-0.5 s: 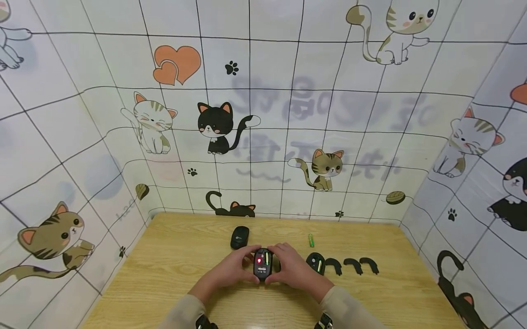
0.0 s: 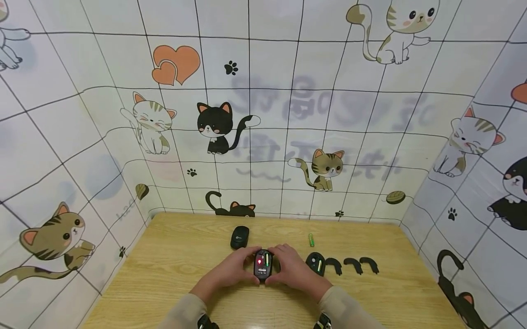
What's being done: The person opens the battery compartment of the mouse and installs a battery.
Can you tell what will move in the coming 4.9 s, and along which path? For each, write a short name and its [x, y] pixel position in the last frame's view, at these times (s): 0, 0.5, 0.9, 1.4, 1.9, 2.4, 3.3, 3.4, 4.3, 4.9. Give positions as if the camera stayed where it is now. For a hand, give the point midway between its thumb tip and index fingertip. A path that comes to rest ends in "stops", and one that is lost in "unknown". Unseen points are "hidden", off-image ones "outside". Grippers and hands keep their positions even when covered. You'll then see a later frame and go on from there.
left hand: [265, 265] [265, 264] [264, 263] [262, 259] [245, 245] [238, 237] [241, 237] [241, 236] [243, 240] [246, 237]
right hand: [269, 267] [270, 265] [270, 265] [268, 258] [259, 244] [248, 234] stops

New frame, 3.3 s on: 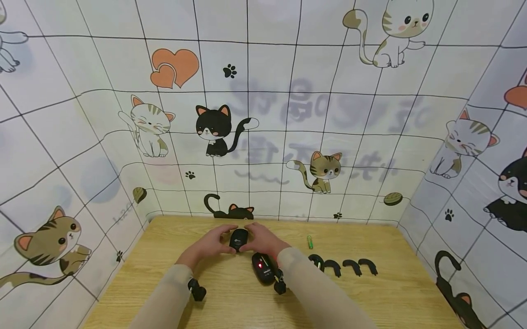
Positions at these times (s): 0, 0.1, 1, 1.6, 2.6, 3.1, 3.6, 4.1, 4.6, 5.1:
black wireless mouse: [239, 239] [239, 239] [239, 241] [242, 239] [268, 251] [276, 264] [279, 269] [278, 270] [280, 271] [279, 275]
left hand: [240, 239] [240, 239] [241, 242] [245, 240] [269, 253] [273, 266] [277, 271] [282, 270] [283, 270] [283, 266]
right hand: [244, 238] [244, 238] [242, 243] [245, 240] [272, 250] [280, 263] [283, 267] [284, 268] [287, 270] [284, 267]

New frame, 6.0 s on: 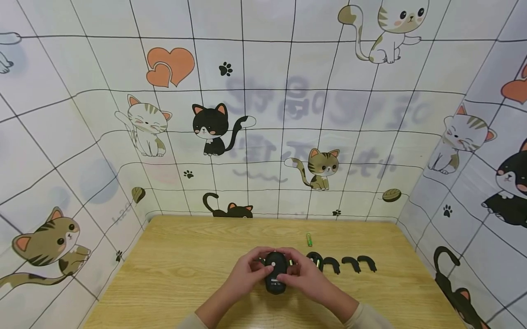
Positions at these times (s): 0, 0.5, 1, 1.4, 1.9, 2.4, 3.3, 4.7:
curved black battery cover: hidden hidden hidden hidden hidden hidden [280, 257] [303, 249]
left hand: [278, 260] [281, 264] [281, 265] stops
right hand: [279, 264] [281, 262] [280, 262] [281, 263] [281, 260] [280, 262] [283, 260] [308, 250]

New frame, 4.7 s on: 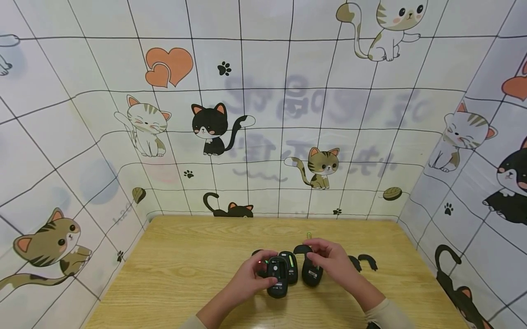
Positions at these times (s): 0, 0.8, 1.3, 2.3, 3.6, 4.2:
curved black battery cover: [303, 249] [340, 248] [362, 248] [380, 254] [384, 256] [385, 258]
right hand: [308, 250] [345, 248] [367, 248] [386, 253] [391, 254] [393, 256]

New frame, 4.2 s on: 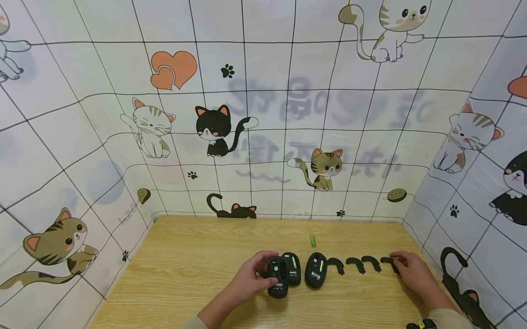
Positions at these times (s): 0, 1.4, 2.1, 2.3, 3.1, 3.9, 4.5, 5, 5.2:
green battery: [313, 240] [313, 240] [313, 240] [313, 240] [312, 239] [314, 237] [312, 229] [298, 237] [294, 240]
right hand: [397, 258] [345, 235] [322, 234] [317, 235] [314, 239] [315, 240] [313, 228] [299, 235] [297, 237]

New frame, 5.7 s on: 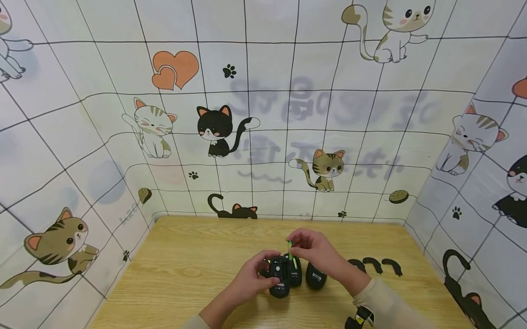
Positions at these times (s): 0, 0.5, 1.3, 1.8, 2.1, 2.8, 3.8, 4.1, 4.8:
green battery: [290, 249] [285, 261] [284, 265] [282, 269] [282, 269] [282, 268] hidden hidden [285, 268]
right hand: [291, 247] [286, 256] [284, 259] [283, 264] [282, 264] [281, 259] [284, 261] [284, 260] [285, 250]

